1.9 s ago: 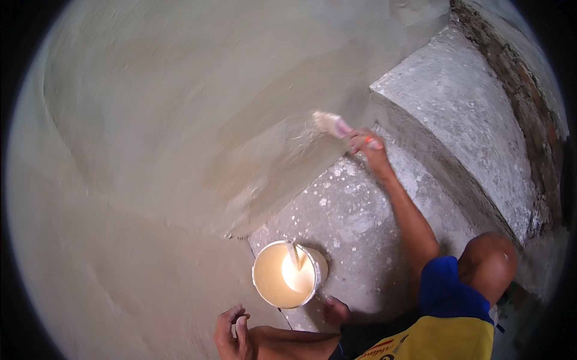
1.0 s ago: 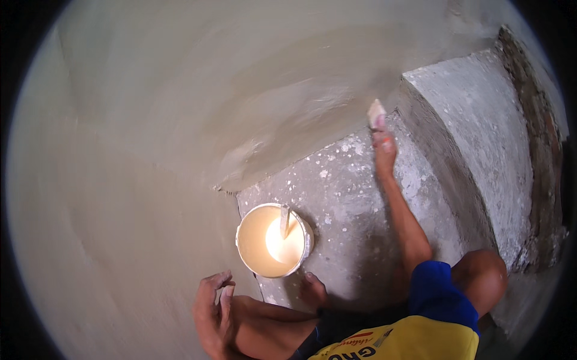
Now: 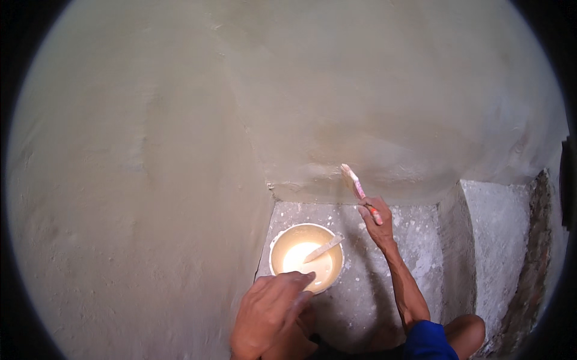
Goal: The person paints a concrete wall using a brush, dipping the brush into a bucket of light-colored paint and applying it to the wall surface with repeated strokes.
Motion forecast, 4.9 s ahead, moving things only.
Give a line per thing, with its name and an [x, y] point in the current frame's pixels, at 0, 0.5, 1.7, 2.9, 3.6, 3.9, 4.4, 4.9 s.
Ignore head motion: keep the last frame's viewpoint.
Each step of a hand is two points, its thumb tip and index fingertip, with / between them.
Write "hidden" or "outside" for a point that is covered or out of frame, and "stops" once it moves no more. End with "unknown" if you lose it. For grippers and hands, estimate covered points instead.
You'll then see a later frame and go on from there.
pink and white paintbrush: [359, 189] [324, 85] outside [436, 8] [454, 37] [275, 53] [458, 59] [431, 220]
left hand: [312, 298]/[319, 277] [333, 292]/[337, 276] [318, 290]/[322, 272] [317, 283]/[319, 269] [312, 287]/[314, 271] [328, 285]/[332, 269] [311, 281]/[315, 264] [271, 272]/[258, 259]
right hand: [363, 210]/[363, 205] [334, 99]/[333, 86] [373, 3]/outside [426, 17]/[427, 8] [445, 46]/[450, 35] [272, 71]/[274, 61] [473, 61]/[468, 56] [448, 212]/[443, 213]

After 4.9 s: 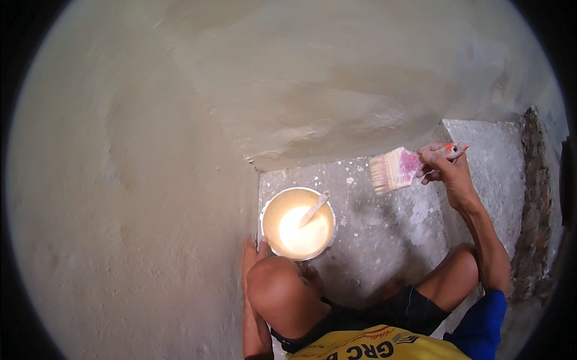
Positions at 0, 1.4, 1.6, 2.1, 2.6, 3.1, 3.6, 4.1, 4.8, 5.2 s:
pink and white paintbrush: [411, 164] [555, 161] [557, 143] [519, 157] [526, 154] [534, 168] [537, 180] [507, 80] [462, 49] [510, 66]
cream plastic paint bucket: [298, 224] [473, 156] [515, 159] [521, 165] stops
left hand: [266, 243]/[251, 234] [445, 151]/[438, 152] [501, 151]/[496, 152] [515, 163]/[510, 167] [512, 164]/[505, 172] [509, 167]/[498, 176] [507, 168]/[497, 174] [396, 132]/[391, 122] [306, 149]/[300, 148] [294, 155]/[286, 156]

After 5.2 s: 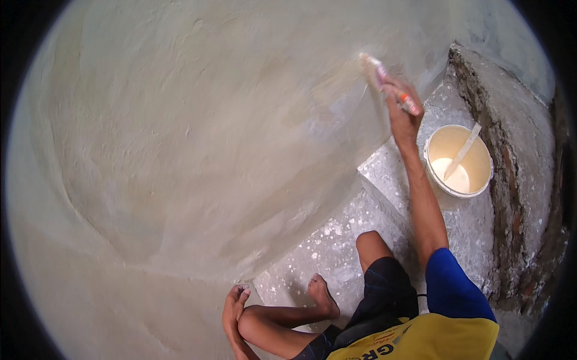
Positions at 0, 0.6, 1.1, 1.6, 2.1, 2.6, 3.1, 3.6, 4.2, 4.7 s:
pink and white paintbrush: [384, 78] [378, 113] [375, 96] [342, 184] [445, 158] [462, 141] [479, 149] [378, 146] [388, 133] [346, 151]
right hand: [384, 96]/[382, 85] [376, 128]/[373, 118] [380, 111]/[374, 101] [357, 193]/[350, 181] [445, 155]/[449, 158] [460, 143]/[463, 146] [490, 154]/[487, 148] [384, 161]/[383, 147] [388, 148]/[386, 138] [355, 166]/[352, 157]

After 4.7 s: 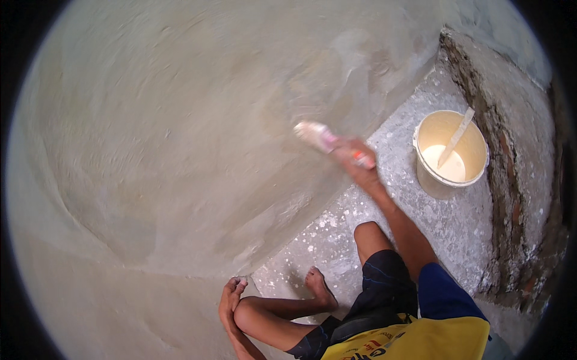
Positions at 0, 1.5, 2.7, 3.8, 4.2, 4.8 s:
pink and white paintbrush: [330, 142] [384, 131] [375, 116] [366, 114] [356, 106] [357, 132]
right hand: [340, 157]/[336, 147] [382, 140]/[381, 134] [376, 116]/[377, 112] [370, 126]/[367, 122] [361, 127]/[355, 116] [361, 150]/[358, 140]

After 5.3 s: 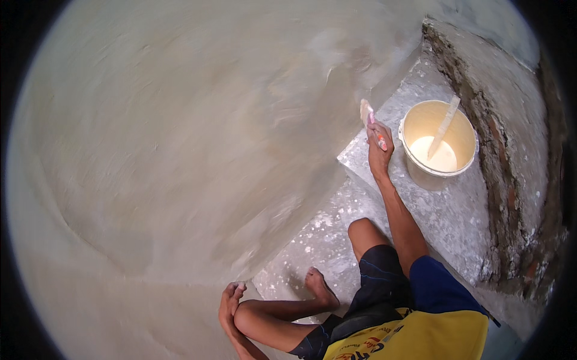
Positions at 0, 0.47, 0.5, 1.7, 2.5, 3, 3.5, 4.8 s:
pink and white paintbrush: [371, 121] [336, 152] [343, 146] [297, 196] [325, 217] [406, 241] [433, 248] [458, 117]
left hand: [242, 286]/[243, 285] [245, 282]/[245, 283] [245, 282]/[245, 283] [261, 279]/[258, 272] [308, 293]/[304, 292] [319, 347]/[319, 334] outside/[329, 346] [423, 172]/[418, 182]
right hand: [366, 134]/[366, 128] [344, 164]/[342, 159] [348, 160]/[346, 154] [310, 204]/[306, 198] [335, 231]/[330, 225] [424, 270]/[419, 261] [447, 279]/[451, 264] [472, 115]/[471, 108]

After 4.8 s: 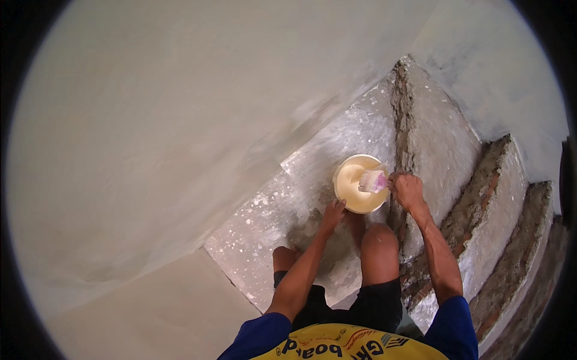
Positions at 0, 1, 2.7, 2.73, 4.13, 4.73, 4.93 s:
pink and white paintbrush: [380, 182] [375, 139] [394, 135] [394, 133] [289, 146] [321, 124] [312, 137]
cream plastic paint bucket: [362, 184] [376, 142] [383, 144] stops
left hand: [344, 201]/[339, 200] [360, 154]/[358, 156] [230, 239]/[225, 241] [231, 238]/[226, 240] [236, 235]/[233, 238] [233, 241]/[229, 242] [233, 241]/[229, 243]
right hand: [391, 186]/[394, 180] [382, 134]/[383, 132] [406, 142]/[402, 147] [405, 141]/[401, 146] [314, 166]/[307, 146] [342, 146]/[332, 127] [335, 153]/[322, 136]

